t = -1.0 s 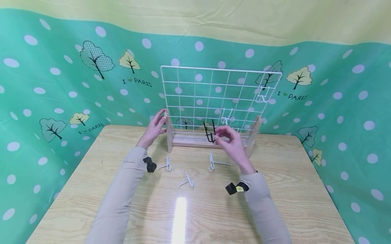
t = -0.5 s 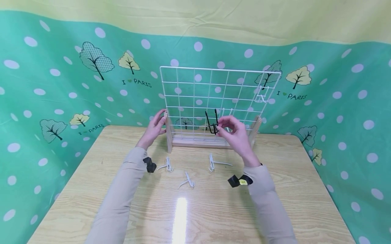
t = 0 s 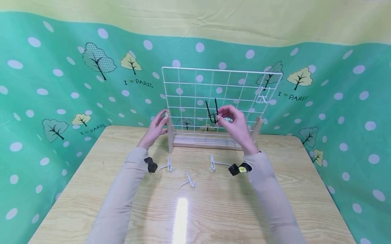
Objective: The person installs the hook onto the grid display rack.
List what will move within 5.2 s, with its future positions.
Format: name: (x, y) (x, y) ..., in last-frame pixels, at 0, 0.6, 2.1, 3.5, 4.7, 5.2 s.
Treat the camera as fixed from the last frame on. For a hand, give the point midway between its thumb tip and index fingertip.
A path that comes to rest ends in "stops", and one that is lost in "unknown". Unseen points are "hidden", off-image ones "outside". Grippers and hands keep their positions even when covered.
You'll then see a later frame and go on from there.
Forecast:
black metal hook: (214, 115) (218, 100) (216, 97) stops
right hand: (216, 114) (219, 99) (219, 117) (215, 163) (211, 160) (210, 161)

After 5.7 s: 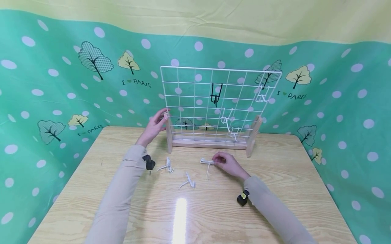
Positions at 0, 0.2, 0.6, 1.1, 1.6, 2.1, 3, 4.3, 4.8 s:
white metal hook: (208, 163) (208, 162) (207, 162) (208, 162) (209, 161) (209, 157) (206, 145) (201, 125) (201, 119)
right hand: (211, 163) (210, 163) (210, 165) (212, 165) (212, 164) (211, 159) (209, 147) (203, 127) (203, 122)

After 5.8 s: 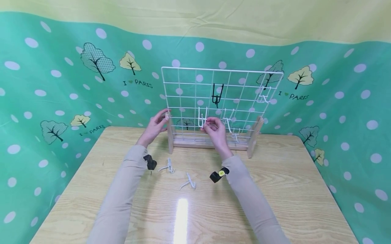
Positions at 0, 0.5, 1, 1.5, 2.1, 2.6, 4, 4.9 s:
right hand: (202, 123) (204, 129) (206, 137) (205, 145) (198, 155) (189, 161) (181, 183) (187, 172)

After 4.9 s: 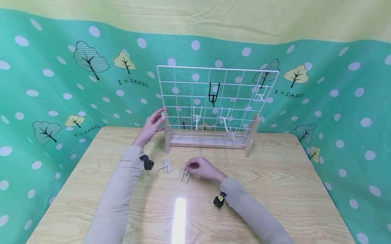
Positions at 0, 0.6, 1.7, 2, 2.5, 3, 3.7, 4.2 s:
white metal hook: (186, 174) (186, 172) (189, 151) (188, 151) (184, 147) (185, 140) (187, 132) (185, 130)
right hand: (184, 172) (186, 169) (192, 152) (190, 151) (186, 148) (187, 141) (188, 135) (183, 133)

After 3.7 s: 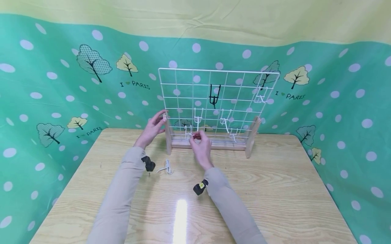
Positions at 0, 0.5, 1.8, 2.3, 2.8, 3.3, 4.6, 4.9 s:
white metal hook: (167, 167) (167, 167) (167, 167) (167, 167) (167, 166) (171, 170) (175, 177) (178, 173)
right hand: (189, 137) (185, 134) (180, 151) (172, 161) (162, 164) (167, 168) (172, 174) (176, 168)

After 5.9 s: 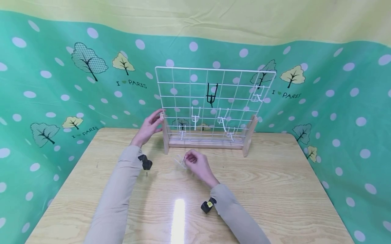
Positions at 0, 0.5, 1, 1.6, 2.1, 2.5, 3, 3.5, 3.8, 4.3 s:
white metal hook: (181, 163) (180, 152) (180, 144) (184, 128) (185, 116) (181, 109) (173, 106) (167, 101) (169, 95) (167, 89)
right hand: (182, 161) (183, 152) (183, 144) (189, 129) (189, 114) (185, 107) (177, 105) (171, 98) (170, 91) (168, 86)

